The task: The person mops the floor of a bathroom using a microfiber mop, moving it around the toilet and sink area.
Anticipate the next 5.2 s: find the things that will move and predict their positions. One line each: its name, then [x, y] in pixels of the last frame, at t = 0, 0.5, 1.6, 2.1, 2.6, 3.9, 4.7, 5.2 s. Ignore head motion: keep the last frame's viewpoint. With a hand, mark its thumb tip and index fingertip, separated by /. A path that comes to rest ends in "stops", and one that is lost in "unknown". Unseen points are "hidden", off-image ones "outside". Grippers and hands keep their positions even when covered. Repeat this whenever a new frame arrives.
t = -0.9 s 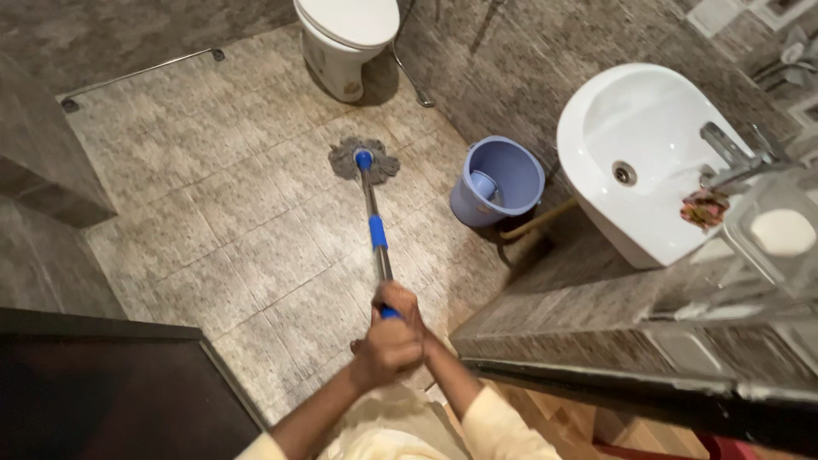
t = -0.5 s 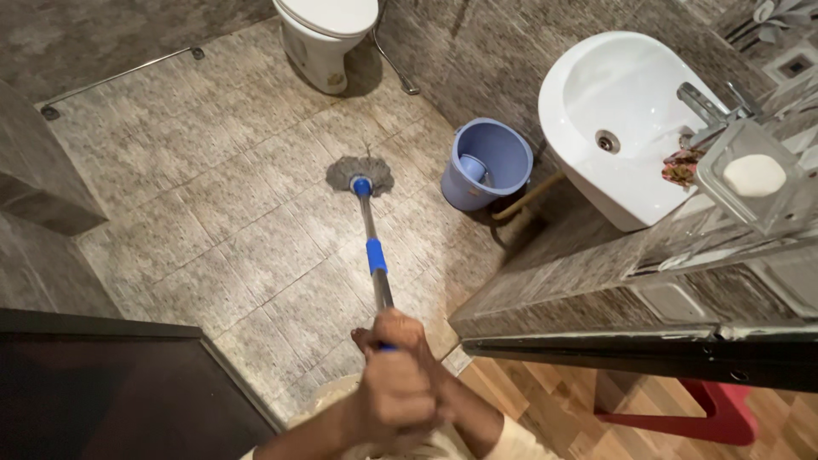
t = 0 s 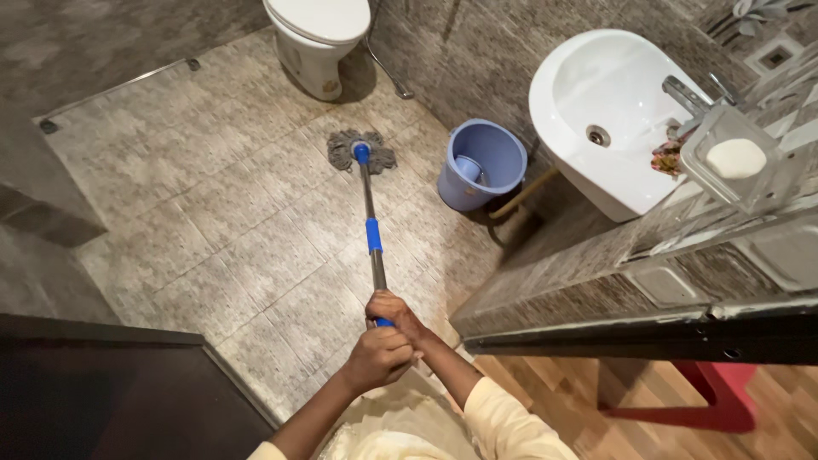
microfiber mop with blue and steel handle: [373, 235] [384, 265] [386, 229] [390, 266] [389, 240] [395, 247] [390, 248] [395, 281]
left hand: [421, 360]/[401, 363] [432, 409]/[418, 405] [426, 344]/[410, 348] [457, 436]/[425, 422] [428, 363]/[418, 363] [419, 376]/[410, 361] [434, 377]/[427, 347] [467, 447]/[453, 411]
right hand: [370, 325]/[375, 320] [374, 354]/[386, 354] [378, 311]/[382, 308] [379, 359]/[392, 361] [385, 325]/[388, 323] [386, 324]/[388, 324] [391, 324]/[391, 321] [397, 357]/[403, 366]

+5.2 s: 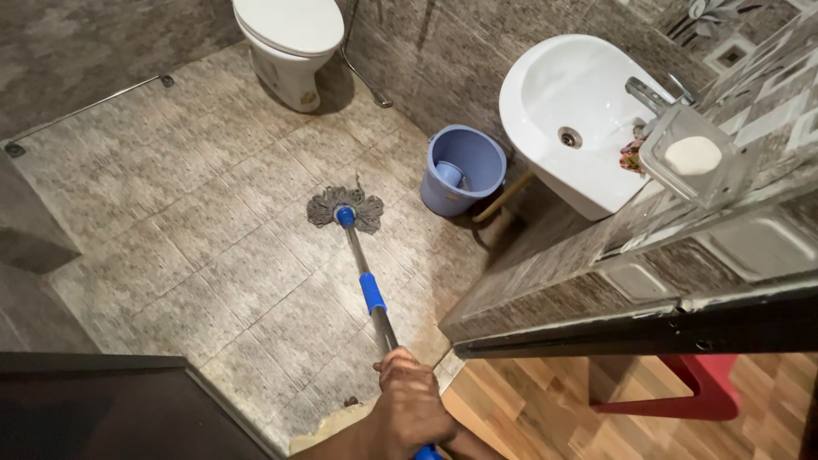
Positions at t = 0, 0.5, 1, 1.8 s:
microfiber mop with blue and steel handle: [372, 293] [361, 259] [358, 262] [355, 263]
left hand: [448, 458]/[432, 422] [415, 403]/[408, 377] [410, 400]/[406, 376] [412, 404]/[403, 384]
right hand: [379, 369]/[386, 378] [372, 340]/[374, 342] [369, 341]/[370, 344] [373, 348]/[373, 349]

